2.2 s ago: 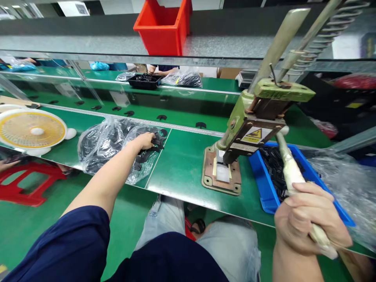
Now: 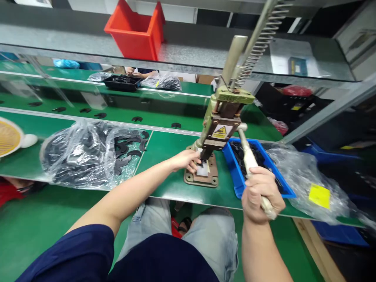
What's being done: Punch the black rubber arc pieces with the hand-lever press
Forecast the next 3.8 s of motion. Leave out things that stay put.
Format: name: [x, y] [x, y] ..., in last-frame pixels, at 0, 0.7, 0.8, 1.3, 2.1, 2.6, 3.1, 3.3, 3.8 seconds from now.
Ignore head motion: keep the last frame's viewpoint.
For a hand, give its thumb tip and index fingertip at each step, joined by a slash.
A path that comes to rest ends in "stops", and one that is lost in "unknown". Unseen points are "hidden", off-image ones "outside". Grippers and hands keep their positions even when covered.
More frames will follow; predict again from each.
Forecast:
tape-wrapped press lever: [252, 166] [251, 164] [252, 165] [252, 165] [253, 166] [253, 166] [261, 164] [321, 127] [318, 123]
narrow black plastic strip: [202, 160] [202, 160] [202, 160] [202, 160] [202, 160] [202, 160] [203, 162] [201, 160] [202, 177]
black rubber arc piece: [199, 161] [202, 162] [202, 162] [202, 162] [202, 162] [202, 162] [201, 160] [199, 160] [199, 182]
black rubber arc piece: hidden [138, 150] [141, 149] [186, 155] [196, 159] [195, 159] [195, 160] [193, 162] [191, 177]
left hand: [203, 153]/[200, 159] [136, 155]/[138, 150] [139, 155]/[140, 152] [191, 156]/[185, 158] [200, 157]/[190, 158] [201, 159]/[192, 159] [199, 160]/[193, 161] [200, 158]/[192, 160] [200, 177]/[187, 177]
right hand: [251, 188]/[251, 193] [253, 188]/[253, 194] [252, 187]/[252, 193] [252, 186]/[251, 193] [254, 187]/[251, 195] [253, 187]/[251, 195] [269, 179]/[264, 189] [303, 138]/[308, 129] [195, 181]/[198, 178]

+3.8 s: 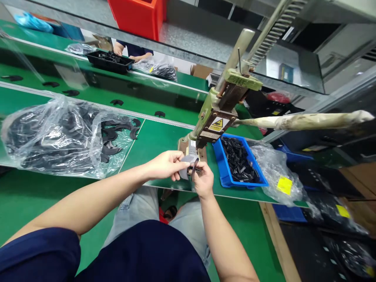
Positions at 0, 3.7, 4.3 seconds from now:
narrow black plastic strip: hidden [212, 168] [189, 184]
left hand: [195, 165]/[182, 166] [167, 154]/[168, 151] [185, 186]/[187, 183]
right hand: [189, 169]/[191, 167] [207, 169]/[208, 168] [196, 180]/[194, 181]

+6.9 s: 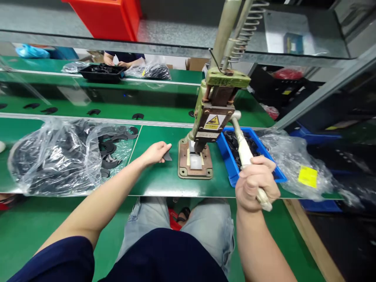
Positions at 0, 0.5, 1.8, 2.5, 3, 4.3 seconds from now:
black rubber arc piece: [167, 155] [194, 153] [192, 153] [190, 153] [195, 154] [195, 154]
left hand: [172, 145]/[167, 151] [197, 150]/[189, 151] [199, 151]/[195, 150] [194, 146]/[191, 151] [169, 138]/[168, 140] [174, 155]/[177, 145]

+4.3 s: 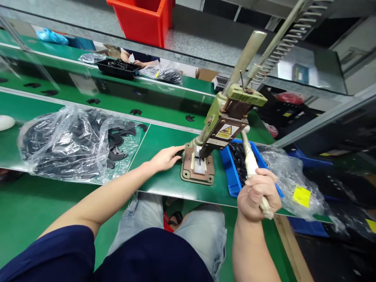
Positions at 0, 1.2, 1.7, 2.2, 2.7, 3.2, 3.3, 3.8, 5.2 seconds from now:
tape-wrapped press lever: [253, 168] [256, 168] [326, 132] [329, 134] stops
narrow black plastic strip: [199, 158] [199, 158] [199, 159] [202, 176] [197, 177] [203, 182] [202, 182] [202, 182] hidden
black rubber arc piece: [200, 161] [200, 161] [198, 159] [201, 179] [198, 181] [202, 183] [202, 183] [202, 183] hidden
black rubber arc piece: [179, 154] [192, 156] [191, 159] [192, 176] [191, 180] [196, 186] [196, 187] [196, 188] hidden
left hand: [180, 157]/[184, 148] [198, 156]/[190, 156] [198, 155]/[188, 158] [201, 174]/[188, 176] [198, 175]/[190, 172] [204, 181]/[187, 182] [204, 182]/[187, 183] [205, 183]/[188, 182] [170, 158]/[167, 157]
right hand: [257, 188]/[251, 194] [260, 190]/[250, 196] [284, 149]/[312, 135] [197, 179]/[196, 179] [199, 184]/[198, 185] [200, 189]/[201, 188] [200, 190]/[201, 189] [202, 190]/[200, 187] [253, 137]/[252, 139]

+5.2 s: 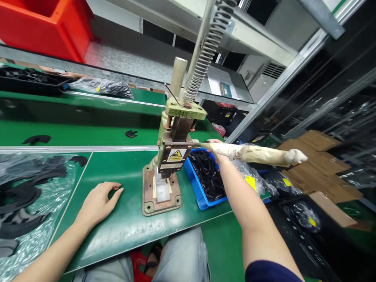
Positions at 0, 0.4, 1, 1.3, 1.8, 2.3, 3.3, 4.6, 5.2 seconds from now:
tape-wrapped press lever: [250, 153] [250, 153] [250, 153] [250, 153] [250, 153] [250, 153] [250, 153] [250, 153] [229, 192]
narrow black plastic strip: hidden hidden [209, 175] [211, 171] [120, 219] [115, 228] [127, 239] [158, 179] [160, 177]
left hand: [122, 190]/[120, 188] [122, 190]/[119, 189] [121, 190]/[119, 189] [122, 189]/[120, 192] [118, 194]/[118, 189] [122, 195]/[122, 190] [121, 249]/[123, 243] [155, 181]/[158, 182] [156, 181]/[161, 182]

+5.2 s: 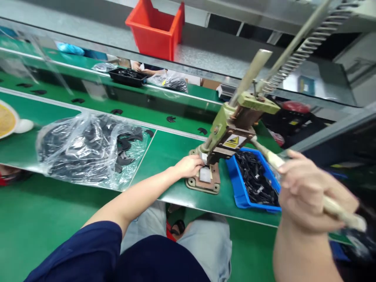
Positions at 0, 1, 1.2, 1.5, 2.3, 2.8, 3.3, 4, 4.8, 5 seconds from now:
tape-wrapped press lever: [300, 182] [259, 182] [258, 180] [256, 178] [252, 178] [253, 178] [257, 177] stops
black rubber arc piece: [150, 132] [158, 137] [164, 143] [184, 163] [202, 164] [201, 164] [205, 166] stops
black rubber arc piece: hidden hidden hidden hidden hidden hidden hidden [139, 137] [196, 163] [197, 162]
left hand: [202, 165]/[205, 168] [156, 138]/[157, 136] [161, 145]/[164, 144] [179, 163]/[184, 161] [207, 163]/[199, 162] [206, 165]/[201, 164] [205, 165]/[203, 164] [139, 140]/[139, 135] [202, 164]/[196, 163] [202, 163]/[197, 162]
right hand: [308, 181]/[294, 197] [266, 201]/[256, 207] [266, 200]/[255, 207] [266, 199]/[257, 207] [266, 203]/[256, 207] [270, 203]/[257, 208] [265, 200]/[256, 206] stops

